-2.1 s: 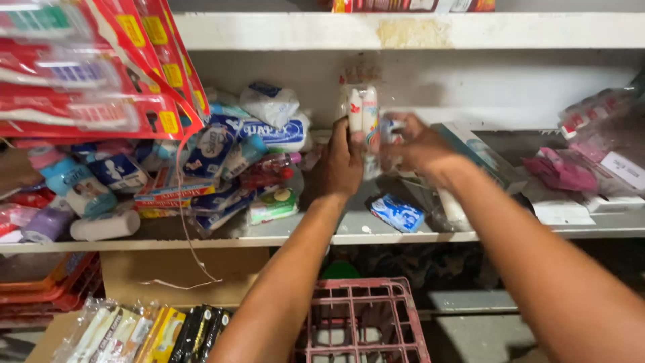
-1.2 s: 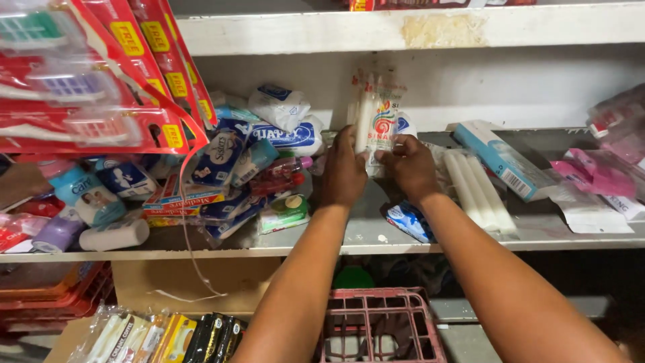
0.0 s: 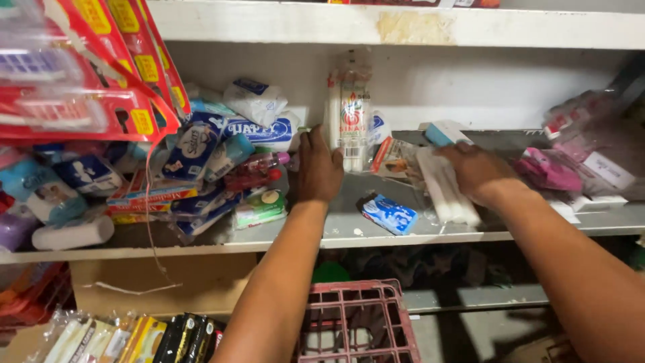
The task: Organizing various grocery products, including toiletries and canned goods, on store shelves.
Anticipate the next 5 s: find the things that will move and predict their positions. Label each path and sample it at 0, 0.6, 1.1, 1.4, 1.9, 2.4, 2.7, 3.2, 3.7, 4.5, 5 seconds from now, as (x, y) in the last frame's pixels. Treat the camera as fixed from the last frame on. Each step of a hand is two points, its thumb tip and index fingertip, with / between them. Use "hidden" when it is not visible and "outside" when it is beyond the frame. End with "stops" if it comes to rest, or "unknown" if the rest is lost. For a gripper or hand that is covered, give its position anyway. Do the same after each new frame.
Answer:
clear pack of white candles: (444, 188) (428, 201) (402, 193) (405, 191) (390, 124) (362, 127) (386, 131) (383, 128) (381, 137) (356, 171) (362, 163)
left hand: (341, 150)/(320, 124) (341, 160)/(354, 137) (364, 183)/(380, 157) (368, 183)/(380, 161) (378, 152)/(362, 130) (336, 129)/(330, 116) (339, 161)/(323, 149) (339, 150)/(316, 112) (360, 153)/(358, 128) (344, 158)/(327, 152) (353, 166)/(342, 154)
right hand: (463, 169)/(435, 150) (448, 202)/(418, 181) (422, 196)/(406, 172) (415, 187)/(394, 175) (394, 139)/(395, 129) (376, 146)/(375, 140) (394, 148)/(392, 143) (413, 141)/(411, 125) (399, 132)/(391, 118) (365, 170)/(363, 179) (361, 171)/(365, 184)

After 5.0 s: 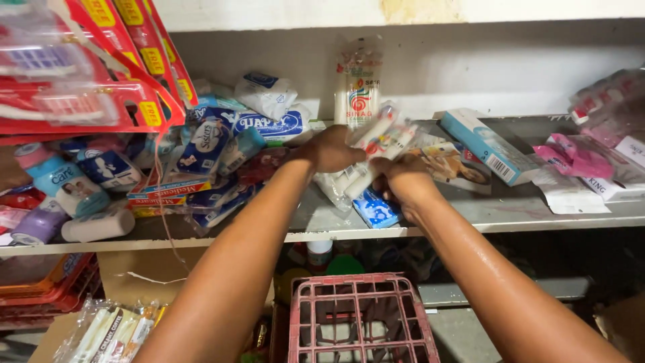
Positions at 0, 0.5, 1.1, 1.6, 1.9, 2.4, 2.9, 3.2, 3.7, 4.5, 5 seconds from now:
clear pack of white candles: (371, 153) (365, 99) (359, 110) (364, 111) (359, 113) (361, 113) (359, 113) stops
small blue patterned packet: (374, 209) (374, 209) (374, 209) (374, 209) (374, 209) (374, 209) (374, 209) (368, 200) (416, 163) stops
left hand: (363, 157)/(353, 145) (362, 121)/(341, 96) (359, 156)/(341, 121) (359, 153)/(334, 137) (358, 157)/(341, 144) (359, 149)/(339, 145) (357, 145)/(335, 139) (356, 143)/(335, 140) (341, 138)/(328, 134) (299, 153)/(294, 149) (287, 159)/(279, 142)
right hand: (372, 162)/(375, 175) (372, 126)/(377, 110) (368, 147)/(377, 117) (373, 146)/(387, 122) (374, 149)/(381, 122) (376, 147)/(386, 136) (375, 156)/(393, 147) (367, 221)/(376, 191) (409, 179)/(434, 155) (399, 179)/(426, 155) (404, 179)/(428, 155)

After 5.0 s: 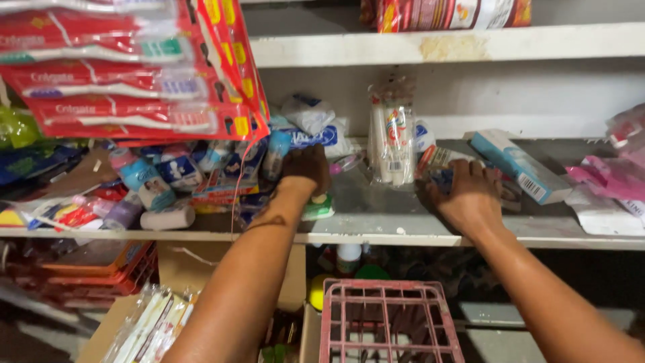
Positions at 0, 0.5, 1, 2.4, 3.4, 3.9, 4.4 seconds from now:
small bottle with magenta cap: hidden (343, 153) (375, 169) (357, 151) (355, 155) stops
small bottle with red cap: hidden hidden (328, 180) (355, 166) (364, 157) stops
tiny clear bottle with pale pink cap: (346, 163) (346, 163) (346, 163) hidden (341, 149) stops
left hand: (323, 169)/(316, 154) (328, 159)/(331, 146) (326, 180)/(324, 167) (347, 165)/(353, 154) (359, 176)/(345, 153) (345, 169)/(340, 152) (337, 159)/(336, 154)
right hand: (430, 190)/(454, 169) (372, 182)/(382, 167) (370, 179)/(376, 166) (353, 176)/(359, 166) (368, 172)/(374, 165) (378, 171)/(379, 163) (378, 170)/(382, 164)

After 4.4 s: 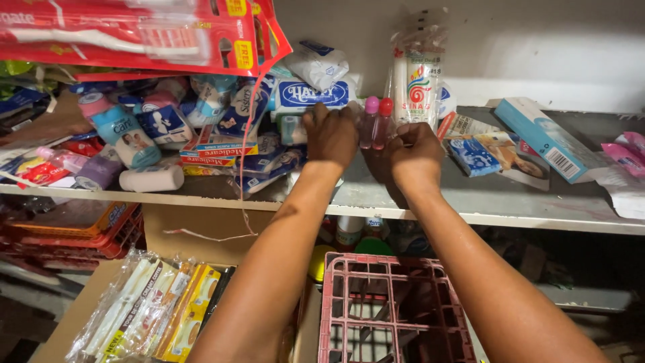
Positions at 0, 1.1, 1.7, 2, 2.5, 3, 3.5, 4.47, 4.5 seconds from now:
small blue powder bottle: (293, 129) (293, 129) (293, 129) (325, 130) (335, 112) (340, 119) (338, 112) stops
left hand: (349, 124)/(347, 118) (358, 138)/(344, 123) (346, 140)/(342, 130) (321, 140)/(315, 120) (336, 115)/(320, 92) (348, 153)/(322, 124) (352, 144)/(324, 122) (348, 139)/(328, 125) (348, 139)/(329, 126)
right hand: (396, 138)/(401, 133) (394, 139)/(394, 135) (391, 144)/(389, 134) (390, 142)/(389, 133) (389, 143)/(388, 135) (377, 141)/(386, 131) (369, 142)/(385, 129) (371, 142)/(377, 126) (372, 142)/(377, 126)

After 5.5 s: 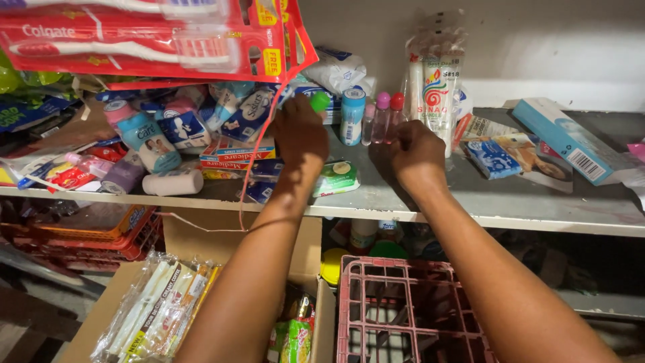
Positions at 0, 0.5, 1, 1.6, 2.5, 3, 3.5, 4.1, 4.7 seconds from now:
small green bottle: (317, 105) (328, 111) (331, 108) (332, 116) stops
small blue powder bottle: hidden (288, 103) (267, 95) (242, 85) (403, 138) (398, 136) stops
blue Care baby powder bottle: (148, 142) (148, 142) (148, 142) (148, 142) (148, 142) (148, 142) (148, 142) (172, 128) (200, 112)
green and white soap packet: (337, 178) (337, 178) (337, 178) (337, 178) hidden hidden (297, 180) (289, 169) (289, 169)
left hand: (323, 113)/(303, 104) (331, 123)/(319, 111) (334, 121)/(319, 103) (252, 98)/(224, 81) (388, 144)/(375, 138) (346, 177)/(339, 159) (301, 162)/(303, 152) (189, 120)/(152, 98) (196, 95)/(172, 78)
right hand: (397, 142)/(395, 132) (396, 142)/(393, 134) (393, 139)/(394, 131) (393, 139)/(394, 131) (387, 160)/(409, 147) (390, 157)/(414, 158) (387, 156)/(413, 155) (383, 156)/(426, 141) (393, 141)/(434, 114)

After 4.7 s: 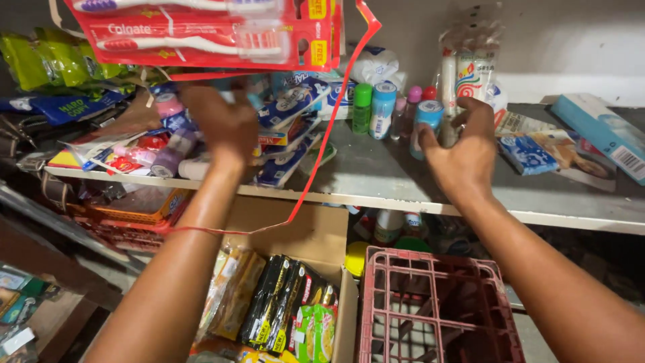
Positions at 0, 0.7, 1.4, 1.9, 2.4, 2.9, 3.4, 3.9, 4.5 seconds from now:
blue Care baby powder bottle: (242, 101) (396, 126) (401, 122) stops
white powder bottle: (193, 168) (193, 168) (193, 168) (193, 168) (193, 168) (194, 172) (229, 139) (335, 130) (380, 141)
purple powder bottle: (173, 153) (173, 153) (173, 153) (173, 153) (166, 152) (159, 151) (175, 142) (303, 141) (352, 129)
left hand: (238, 85)/(218, 70) (379, 139)/(388, 100) (392, 152)/(385, 110) (369, 145)/(375, 129) (182, 148)/(157, 126) (172, 166)/(158, 147) (177, 146)/(149, 117) (304, 111)/(295, 90) (365, 143)/(347, 99)
right hand: (423, 131)/(466, 104) (383, 145)/(405, 118) (403, 151)/(415, 128) (382, 149)/(398, 135) (206, 180)/(206, 158) (198, 188)/(199, 157) (223, 152)/(250, 139) (331, 146)/(357, 132) (376, 165)/(393, 161)

